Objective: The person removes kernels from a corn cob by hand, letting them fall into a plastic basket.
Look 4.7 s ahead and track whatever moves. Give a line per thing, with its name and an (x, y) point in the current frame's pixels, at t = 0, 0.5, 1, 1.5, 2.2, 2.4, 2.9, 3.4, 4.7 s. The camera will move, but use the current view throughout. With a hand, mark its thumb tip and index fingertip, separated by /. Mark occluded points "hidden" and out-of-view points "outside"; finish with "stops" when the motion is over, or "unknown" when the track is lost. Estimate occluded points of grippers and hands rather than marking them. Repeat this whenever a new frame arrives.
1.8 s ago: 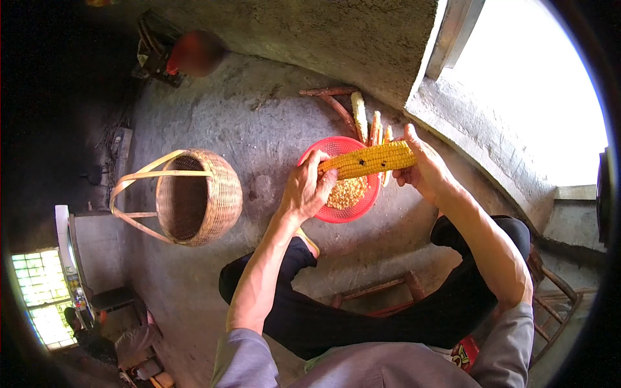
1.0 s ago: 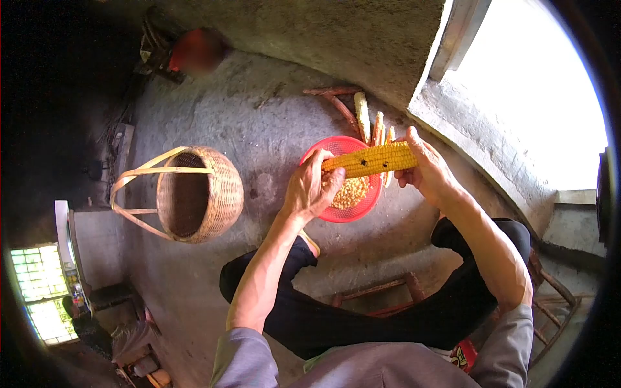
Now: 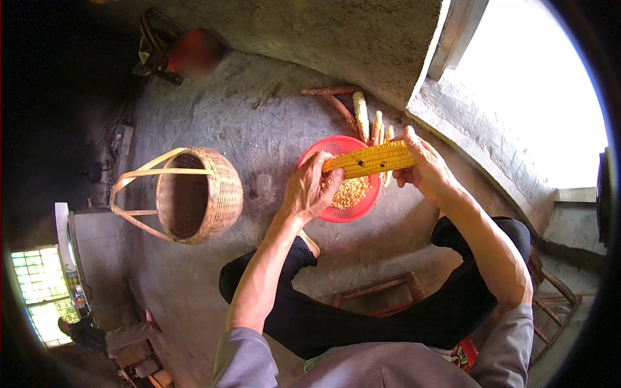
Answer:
yellow corn cob with dark spots: (368, 160) (369, 160) (367, 163) (369, 162) (368, 162) (368, 162) (367, 161) (365, 154) (353, 155)
left hand: (335, 171)/(331, 157) (337, 169)/(334, 158) (325, 175)/(326, 157) (339, 174)/(332, 159) (336, 174)/(333, 160) (337, 174)/(334, 159) (326, 175)/(331, 157) (332, 168)/(330, 150) (328, 156)/(304, 139)
right hand: (411, 126)/(391, 144) (413, 127)/(393, 144) (406, 134)/(389, 146) (410, 130)/(392, 146) (409, 130)/(392, 145) (409, 131)/(392, 146) (407, 132)/(391, 143) (407, 130)/(396, 137) (401, 136)/(390, 144)

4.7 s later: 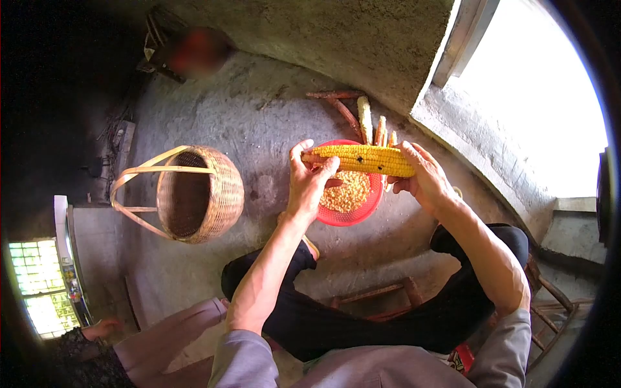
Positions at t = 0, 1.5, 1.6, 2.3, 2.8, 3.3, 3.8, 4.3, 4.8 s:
yellow corn cob with dark spots: (358, 159) (361, 163) (362, 165) (365, 172) (370, 176) (369, 178) (368, 176) (368, 174) (363, 167)
left hand: (333, 159)/(310, 142) (334, 167)/(319, 145) (339, 171)/(326, 152) (342, 180)/(338, 164) (341, 186)/(348, 165) (337, 191)/(343, 170) (343, 186)/(348, 167) (340, 183)/(346, 167) (343, 185)/(341, 168)
right hand: (406, 142)/(395, 149) (408, 145)/(391, 159) (410, 144)/(394, 158) (409, 140)/(393, 159) (408, 140)/(393, 162) (406, 142)/(394, 165) (407, 139)/(392, 162) (408, 138)/(392, 158) (426, 130)/(385, 146)

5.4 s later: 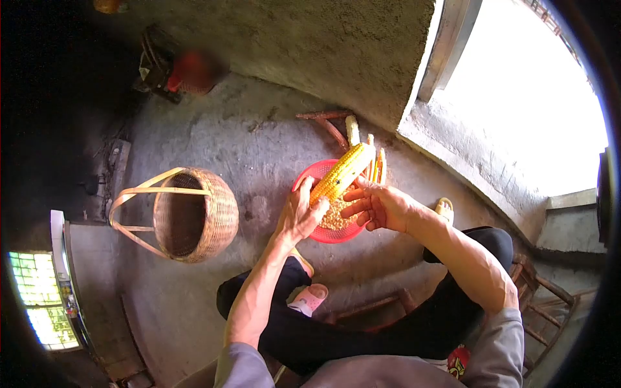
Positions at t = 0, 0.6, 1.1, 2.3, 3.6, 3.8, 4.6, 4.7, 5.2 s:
yellow corn cob with dark spots: (342, 175) (349, 180) (353, 185) (351, 182) (339, 178) (343, 175) (342, 189) (342, 188) (343, 182)
left hand: (324, 197)/(319, 185) (333, 203)/(331, 186) (332, 207)/(334, 187) (335, 201)/(333, 182) (319, 204)/(322, 180) (323, 201)/(326, 174) (326, 201)/(331, 187) stops
right hand: (361, 175)/(347, 198) (393, 147)/(363, 165) (387, 148)/(376, 167) (388, 147)/(376, 159) (359, 148)/(357, 145) (370, 141)/(364, 144) (373, 152)/(363, 162) (374, 151)/(361, 161) (372, 149)/(362, 156)

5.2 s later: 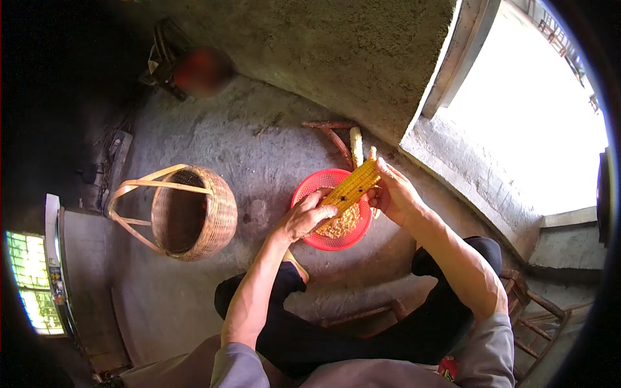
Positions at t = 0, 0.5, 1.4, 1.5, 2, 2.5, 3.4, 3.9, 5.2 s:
yellow corn cob with dark spots: (348, 190) (348, 187) (348, 181) (353, 181) (333, 160) (340, 165) (357, 191) (360, 193) (363, 190)
left hand: (335, 208)/(336, 193) (329, 209)/(334, 191) (331, 203)/(334, 191) (336, 204)/(339, 193) (322, 191)/(329, 174) (318, 186)/(336, 175) (344, 214)/(345, 184) stops
right hand: (379, 161)/(368, 167) (379, 161)/(367, 163) (350, 197)/(346, 195) (351, 192)/(349, 195) (418, 161)/(342, 198) (417, 170)/(345, 208) (385, 158)/(377, 162) (383, 160)/(379, 166) (381, 161)/(379, 160)

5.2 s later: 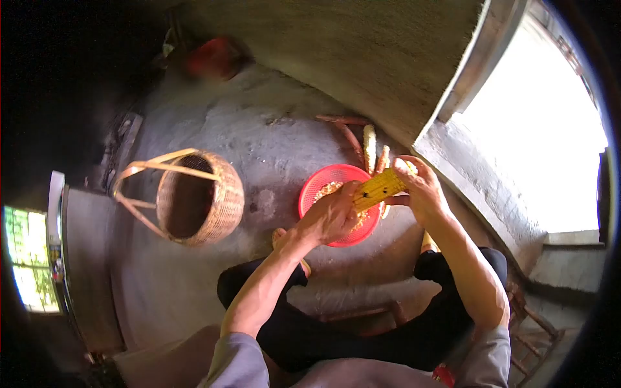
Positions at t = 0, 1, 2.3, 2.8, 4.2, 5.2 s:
left hand: (353, 210)/(358, 181) (350, 207)/(353, 181) (361, 206)/(355, 174) (355, 204)/(353, 180) (353, 204)/(357, 183) (357, 195)/(360, 174)
right hand: (398, 162)/(395, 160) (388, 175)/(384, 166) (401, 163)/(395, 161) (403, 163)/(394, 162) (400, 161)/(392, 162) (393, 162)/(390, 157)

